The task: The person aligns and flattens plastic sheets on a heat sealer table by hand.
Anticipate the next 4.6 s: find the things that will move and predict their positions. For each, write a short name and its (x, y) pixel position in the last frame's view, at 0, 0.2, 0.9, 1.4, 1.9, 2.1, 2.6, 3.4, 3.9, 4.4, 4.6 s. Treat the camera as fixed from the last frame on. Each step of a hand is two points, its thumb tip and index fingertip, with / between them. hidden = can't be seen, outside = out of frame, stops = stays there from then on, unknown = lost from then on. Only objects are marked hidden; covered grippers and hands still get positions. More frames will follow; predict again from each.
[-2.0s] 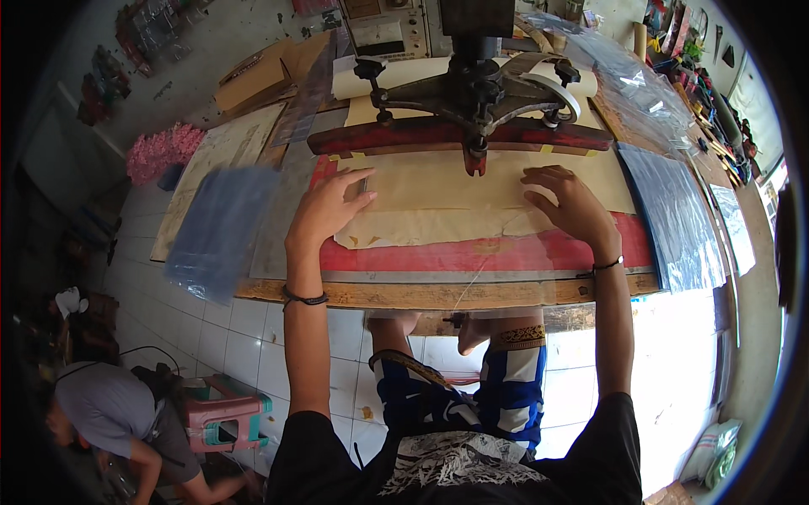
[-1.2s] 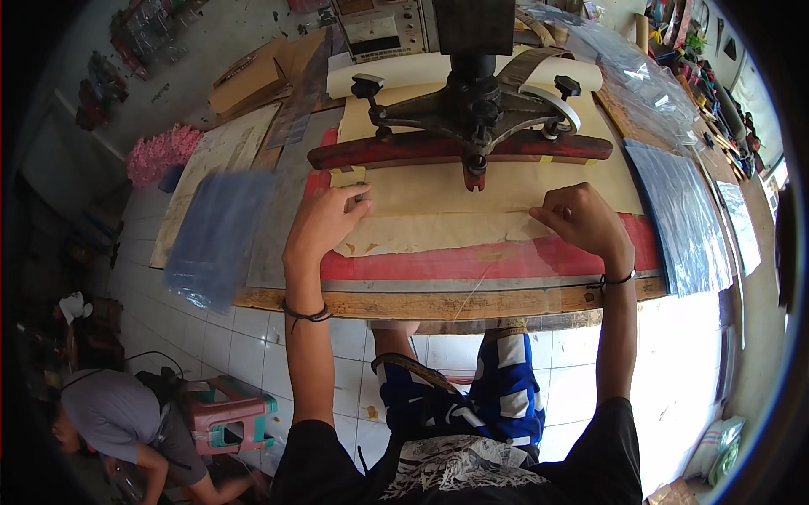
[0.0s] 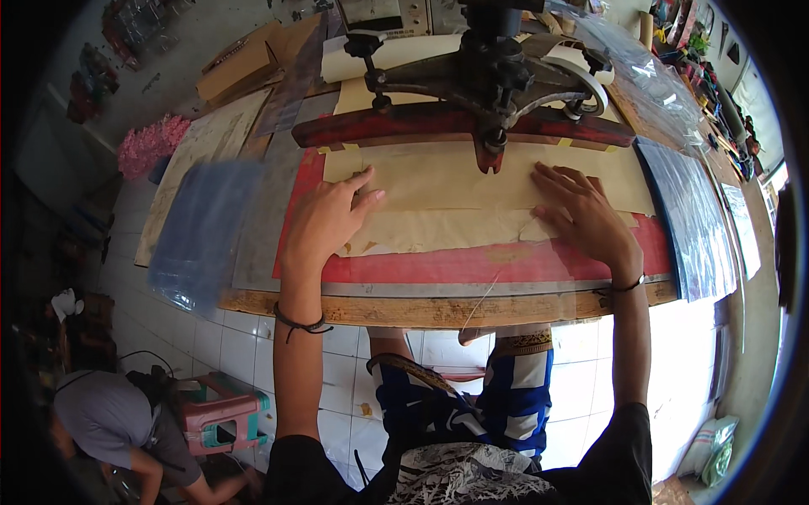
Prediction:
clear plastic sheet: (458, 249) (458, 247) (457, 244) (456, 245) (455, 248) (458, 250) (462, 238) (449, 236) stops
left hand: (381, 194)/(368, 172) (381, 189)/(364, 168) (381, 184)/(365, 163) (379, 181)/(365, 162) (375, 172)/(364, 157) (378, 175)/(366, 155) (392, 159)/(378, 138) (364, 171)/(351, 147) (377, 150)/(360, 125) stops
right hand: (539, 210)/(538, 175) (538, 206)/(539, 172) (537, 208)/(537, 174) (536, 208)/(536, 173) (543, 206)/(540, 182) (547, 210)/(544, 189) (531, 192)/(530, 158) (525, 192)/(525, 161) (526, 195)/(526, 161) (531, 203)/(532, 166) (532, 203)/(532, 166)

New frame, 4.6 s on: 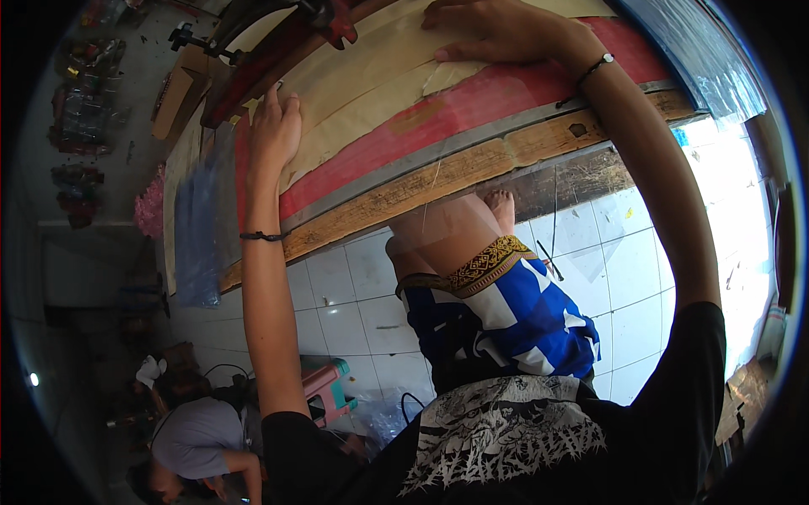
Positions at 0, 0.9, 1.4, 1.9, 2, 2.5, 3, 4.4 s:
left hand: (291, 92)/(272, 81) (289, 94)/(275, 79) (285, 97)/(275, 78) (292, 96)/(278, 76) (292, 97)/(277, 77) (296, 95)/(280, 78) (298, 92)/(280, 77) (295, 120)/(285, 96)

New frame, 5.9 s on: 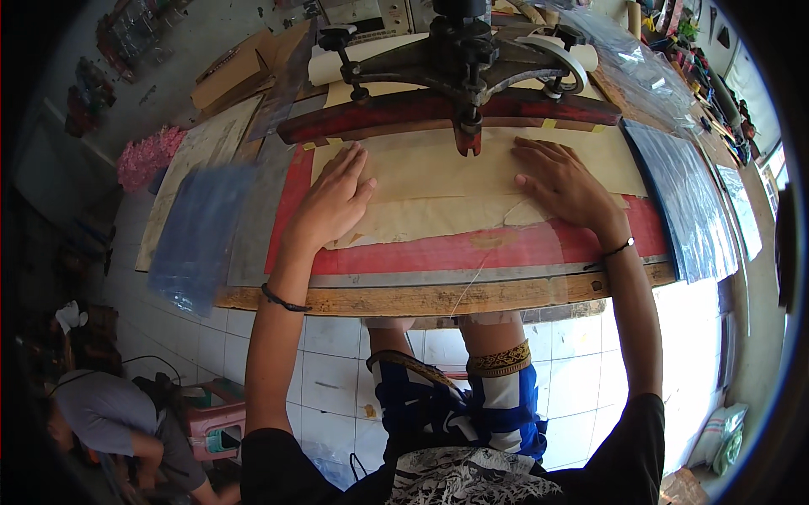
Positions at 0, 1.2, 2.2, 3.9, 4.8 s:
left hand: (371, 180)/(358, 149) (361, 190)/(349, 153) (347, 193)/(348, 181) (357, 210)/(360, 190) (355, 201)/(356, 170)
right hand: (519, 179)/(520, 149) (529, 182)/(527, 152) (543, 194)/(541, 186) (537, 205)/(534, 176) (536, 198)/(532, 173)

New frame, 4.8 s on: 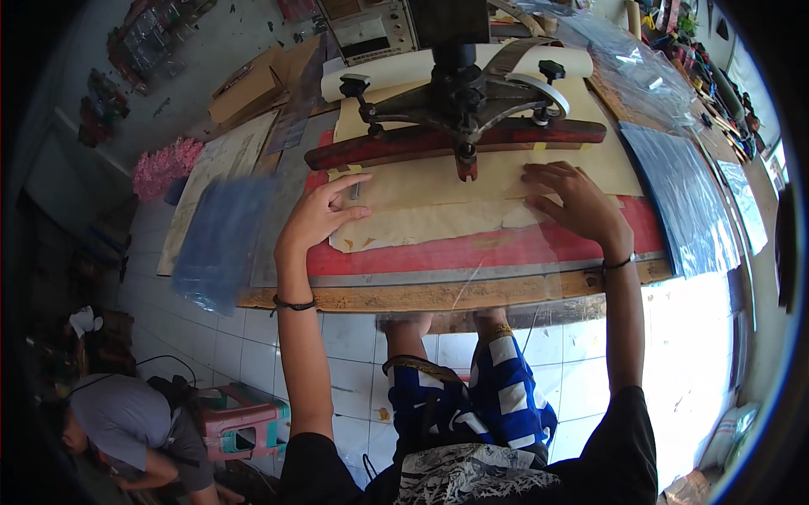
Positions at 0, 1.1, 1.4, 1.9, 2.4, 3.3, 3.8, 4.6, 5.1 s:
left hand: (367, 210)/(367, 181) (361, 247)/(362, 231) (360, 246)/(361, 231) (360, 246)/(361, 231) (361, 247)/(361, 233) (362, 248)/(360, 230) (365, 250)/(362, 227) (381, 260)/(376, 223) (390, 267)/(385, 228)
right hand: (533, 203)/(529, 179) (558, 246)/(558, 228) (558, 246)/(559, 229) (559, 245)/(560, 228) (559, 248)/(560, 230) (563, 245)/(563, 230) (548, 229)/(546, 205) (518, 229)/(504, 196) unknown

